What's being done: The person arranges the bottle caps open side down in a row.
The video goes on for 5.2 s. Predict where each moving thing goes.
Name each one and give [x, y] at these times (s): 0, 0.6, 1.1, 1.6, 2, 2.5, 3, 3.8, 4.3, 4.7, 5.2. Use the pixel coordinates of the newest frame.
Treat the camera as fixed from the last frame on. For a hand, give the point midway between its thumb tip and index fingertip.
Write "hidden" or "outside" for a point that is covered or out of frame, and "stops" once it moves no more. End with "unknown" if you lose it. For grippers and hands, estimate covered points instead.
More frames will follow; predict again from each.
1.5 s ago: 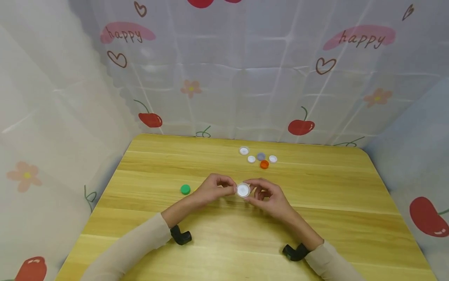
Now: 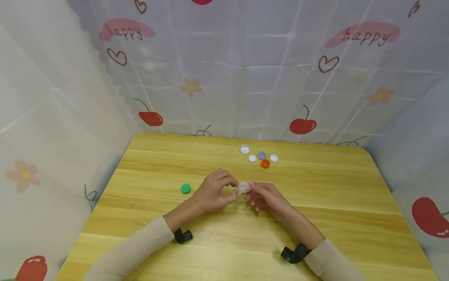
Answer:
large white bottle cap: [244, 187] [246, 190] [248, 188] [245, 191] [236, 197] [225, 195] stops
left hand: [239, 189] [241, 191] [244, 190] [243, 193] [235, 197] [225, 197] [224, 196] [240, 160] [245, 151] stops
right hand: [248, 189] [250, 191] [251, 191] [249, 194] [239, 200] [228, 198] [227, 198] [246, 160] [249, 151] stops

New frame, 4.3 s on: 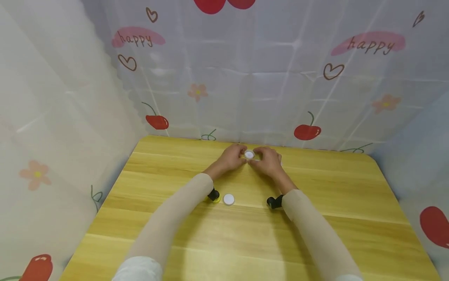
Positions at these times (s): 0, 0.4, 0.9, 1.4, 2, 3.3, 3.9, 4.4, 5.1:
large white bottle cap: [249, 155] [250, 156] [251, 155] [253, 162] [256, 179] [255, 188] [251, 186] [250, 190] [253, 189]
left hand: [249, 155] [250, 157] [251, 156] [253, 162] [254, 181] [250, 190] [245, 188] [247, 192] [250, 192]
right hand: [253, 156] [252, 156] [251, 156] [257, 162] [260, 182] [259, 190] [256, 189] [254, 192] [256, 193]

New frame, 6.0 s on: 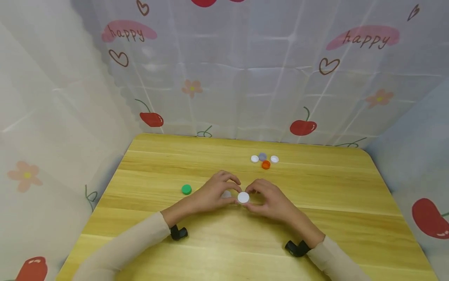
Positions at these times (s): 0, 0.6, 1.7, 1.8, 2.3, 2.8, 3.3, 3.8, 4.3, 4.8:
orange bottle cap: [266, 165] [266, 165] [266, 165] [266, 165] [267, 167] [265, 168] [260, 169] [255, 175] [252, 184] [252, 185]
left hand: [241, 199] [239, 198] [251, 177] [254, 173] [264, 166] [264, 169] [260, 170] [253, 178] [251, 186] [249, 187]
right hand: [246, 201] [243, 199] [264, 174] [268, 170] [269, 168] [268, 170] [263, 171] [259, 178] [257, 187] [256, 188]

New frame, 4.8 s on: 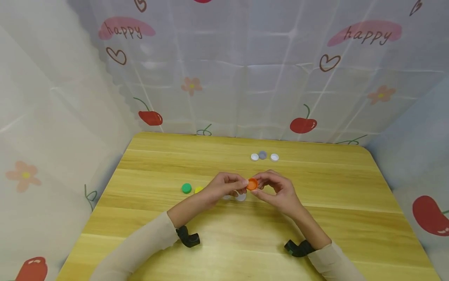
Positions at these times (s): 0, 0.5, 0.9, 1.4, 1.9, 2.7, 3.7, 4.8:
orange bottle cap: [252, 184] [252, 185] [251, 188] [252, 190] [254, 188] [254, 194] [257, 197] [257, 197]
left hand: [249, 185] [251, 187] [250, 192] [251, 193] [252, 191] [253, 195] [256, 195] [255, 157]
right hand: [256, 187] [256, 188] [259, 187] [256, 190] [257, 190] [257, 197] [259, 197] [259, 159]

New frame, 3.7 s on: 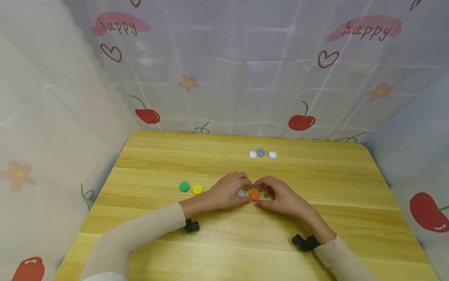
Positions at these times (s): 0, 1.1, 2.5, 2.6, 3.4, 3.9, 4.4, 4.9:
small white bottle cap with green print: [253, 155] [253, 156] [252, 163] [252, 165] [252, 173] [251, 175] [248, 170] [249, 174]
left hand: [254, 194] [253, 155] [250, 164] [250, 166] [248, 174] [247, 176] [245, 173] [247, 176]
right hand: [258, 195] [257, 156] [256, 165] [256, 168] [257, 176] [254, 177] [256, 173] [253, 176]

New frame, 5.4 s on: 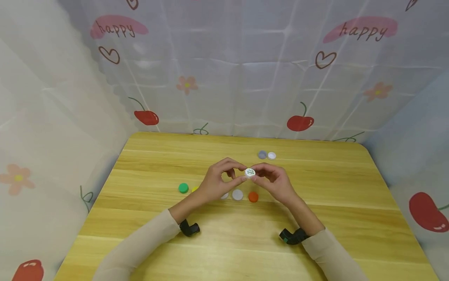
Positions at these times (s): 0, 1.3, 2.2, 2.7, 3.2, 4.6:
small white bottle cap with green print: [250, 173] [267, 196] stops
gray-purple bottle cap: [262, 155] [262, 155] [262, 155] [262, 155] [264, 156] [257, 171]
left hand: [248, 175] [268, 197] [267, 182] [261, 153] [263, 157] [256, 172]
right hand: [253, 175] [268, 199] [273, 183] [269, 155] [266, 157] [261, 173]

